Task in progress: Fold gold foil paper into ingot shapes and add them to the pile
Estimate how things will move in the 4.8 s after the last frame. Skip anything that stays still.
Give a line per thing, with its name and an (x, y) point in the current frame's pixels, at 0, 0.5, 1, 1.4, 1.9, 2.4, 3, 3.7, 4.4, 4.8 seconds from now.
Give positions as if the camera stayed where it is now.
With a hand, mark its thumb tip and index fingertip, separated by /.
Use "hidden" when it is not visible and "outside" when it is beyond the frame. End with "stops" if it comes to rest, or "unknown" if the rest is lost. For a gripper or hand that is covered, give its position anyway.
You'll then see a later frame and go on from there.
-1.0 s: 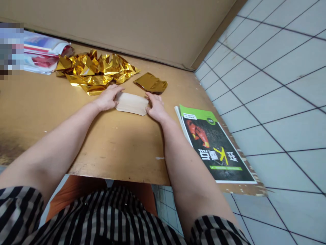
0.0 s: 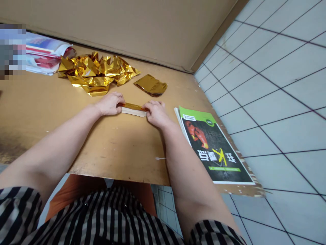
gold foil paper with tan backing: (134, 110) (136, 110) (136, 110) (132, 107) (131, 107) (133, 105) (133, 103) stops
left hand: (120, 107)/(124, 107) (133, 115)/(134, 112) (133, 114)/(134, 112) (128, 108)/(128, 110) (126, 109)/(134, 108) (130, 111)/(130, 114) (132, 113)/(132, 103) (131, 113)/(131, 103) (130, 111)/(125, 99) (130, 110)/(123, 97)
right hand: (147, 113)/(139, 111) (147, 113)/(138, 111) (143, 113)/(134, 109) (135, 116)/(134, 117) (136, 112)/(126, 104) (134, 113)/(133, 111) (133, 110)/(133, 105) (125, 109)/(130, 102) (127, 109)/(133, 102) (127, 108)/(134, 102)

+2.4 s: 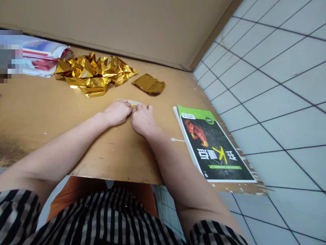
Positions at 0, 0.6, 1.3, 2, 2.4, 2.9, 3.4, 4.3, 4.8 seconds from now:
left hand: (128, 111)/(129, 114) (130, 113)/(131, 103) (129, 113)/(130, 103) (128, 112)/(124, 99) (128, 111)/(121, 98) (126, 109)/(121, 98) (126, 109)/(122, 99) stops
right hand: (132, 113)/(131, 111) (132, 110)/(132, 105) (123, 110)/(128, 102) (125, 109)/(131, 102) (126, 109)/(132, 102) (126, 109)/(133, 102) (127, 111)/(134, 103) (130, 112)/(134, 103) (131, 111)/(134, 104)

